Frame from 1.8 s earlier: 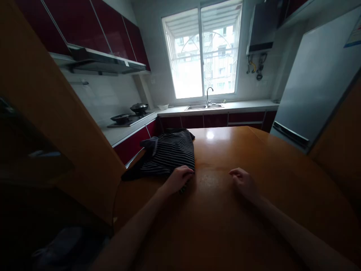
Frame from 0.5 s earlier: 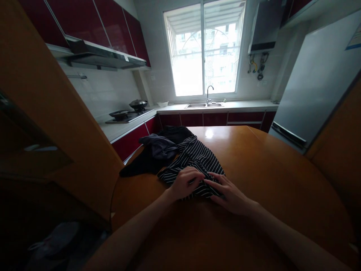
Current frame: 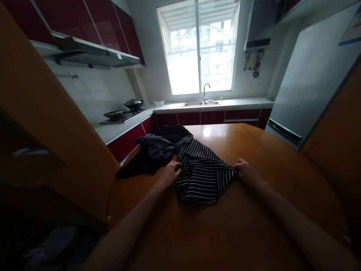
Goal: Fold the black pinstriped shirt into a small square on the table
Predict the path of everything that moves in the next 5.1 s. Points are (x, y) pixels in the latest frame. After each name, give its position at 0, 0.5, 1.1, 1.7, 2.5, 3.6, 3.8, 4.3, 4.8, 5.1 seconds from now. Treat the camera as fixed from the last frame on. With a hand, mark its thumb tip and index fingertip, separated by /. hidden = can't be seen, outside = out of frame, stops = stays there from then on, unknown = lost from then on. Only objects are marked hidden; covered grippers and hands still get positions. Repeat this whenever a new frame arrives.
black pinstriped shirt: (202, 170) (211, 168) (217, 171) (222, 179) (227, 188) (223, 189) (223, 189) (222, 188) (223, 190) (223, 186)
left hand: (180, 169)/(183, 166) (187, 169)/(192, 165) (197, 176)/(198, 180) (189, 172)/(195, 164) (201, 216)/(198, 223) (181, 182)/(188, 180) (178, 187)/(183, 188) (182, 169)/(182, 172) (203, 162)/(210, 158) (207, 165)/(214, 160)
right hand: (240, 170)/(234, 172) (221, 178)/(219, 174) (248, 173)/(243, 172) (248, 165)/(247, 165) (262, 160)/(257, 157) (254, 163)/(254, 161) (253, 163)/(252, 161) (258, 158)/(256, 157) (255, 159)/(259, 158) (250, 159)/(253, 153)

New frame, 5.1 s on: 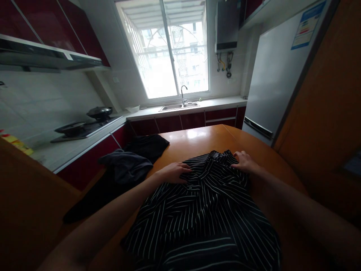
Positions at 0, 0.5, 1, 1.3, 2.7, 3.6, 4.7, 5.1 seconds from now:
black pinstriped shirt: (204, 207) (203, 195) (204, 182) (203, 183) (205, 184) (200, 200) (204, 199) (204, 190)
left hand: (186, 182)/(194, 174) (180, 145)/(178, 149) (168, 137)/(166, 136) (172, 151)/(175, 146) (176, 172)/(178, 170) outside/(189, 264) (166, 155)/(164, 153) (166, 148)/(166, 143)
right hand: (231, 166)/(234, 158) (238, 143)/(238, 144) (227, 124)/(228, 126) (218, 140)/(218, 140) (279, 171)/(274, 167) outside (237, 149)/(238, 147) (232, 141)/(234, 140)

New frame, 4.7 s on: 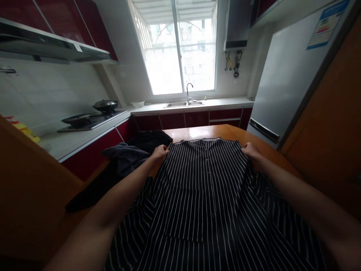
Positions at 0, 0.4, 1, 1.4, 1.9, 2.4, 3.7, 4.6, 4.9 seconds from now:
black pinstriped shirt: (206, 197) (205, 189) (207, 187) (209, 188) (204, 187) (207, 188) (208, 186) (204, 214) (207, 211)
left hand: (169, 151)/(167, 149) (169, 144)/(169, 139) (198, 140)/(197, 140) (202, 139)/(203, 136) (174, 141)/(173, 140) (172, 143)/(171, 141) (205, 146)/(204, 141) (199, 205)/(198, 188) (197, 203)/(198, 188)
right hand: (242, 149)/(244, 147) (237, 141)/(239, 140) (212, 144)/(212, 143) (209, 145)/(209, 142) (230, 139)/(232, 136) (236, 140)/(238, 138) (216, 140)/(217, 136) (207, 177)/(207, 167) (265, 180)/(269, 174)

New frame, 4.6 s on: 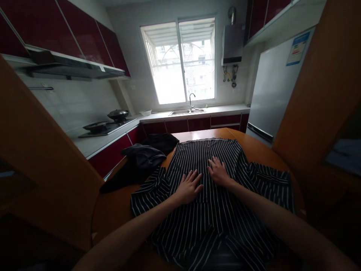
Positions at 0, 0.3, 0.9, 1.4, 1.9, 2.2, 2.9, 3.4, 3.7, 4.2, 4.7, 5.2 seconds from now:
right hand: (209, 166)/(209, 160) (256, 168)/(260, 164) (291, 199)/(288, 197) (270, 189)/(268, 185) (236, 185)/(242, 175) (234, 180)/(237, 171) (310, 228)/(304, 224) (309, 224)/(307, 215) (291, 223)/(294, 226) (278, 200)/(283, 201) (287, 207)/(290, 207) (303, 197)/(299, 198)

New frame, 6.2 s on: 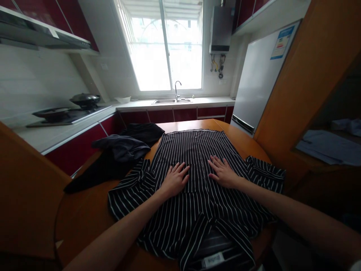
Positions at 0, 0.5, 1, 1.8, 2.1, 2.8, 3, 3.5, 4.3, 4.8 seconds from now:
black pinstriped shirt: (199, 187) (203, 181) (202, 171) (201, 172) (202, 178) (200, 182) (200, 180) (199, 173) (201, 178) (203, 181)
left hand: (188, 176)/(189, 167) (188, 176)/(190, 167) (188, 178)/(190, 166) (189, 177)/(190, 167) (188, 177)/(190, 168) (196, 161)/(195, 152) (198, 151)/(198, 146) (176, 136)/(175, 134) (150, 171)/(149, 163) (145, 177)/(144, 169)
right hand: (210, 172)/(210, 160) (212, 146)/(214, 141) (216, 131)/(220, 130) (187, 147)/(187, 143) (198, 152)/(199, 147) (195, 158)/(197, 152) stops

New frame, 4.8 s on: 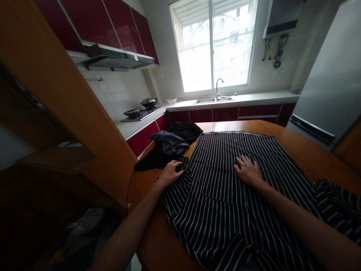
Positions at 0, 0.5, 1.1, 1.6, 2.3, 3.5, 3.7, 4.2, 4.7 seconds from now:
left hand: (183, 170)/(183, 163) (184, 176)/(183, 162) (182, 172)/(184, 162) (180, 167)/(181, 166) (201, 156)/(195, 164) (195, 166)/(196, 168) (196, 169)/(193, 172) (192, 166)/(191, 172) (194, 166)/(190, 167)
right hand: (235, 164)/(237, 157) (235, 164)/(237, 157) (234, 164)/(236, 157) (235, 164)/(237, 157) (235, 160)/(232, 155) (230, 165)/(225, 164) (230, 165)/(225, 165) (237, 161)/(231, 160) (235, 162)/(231, 159)

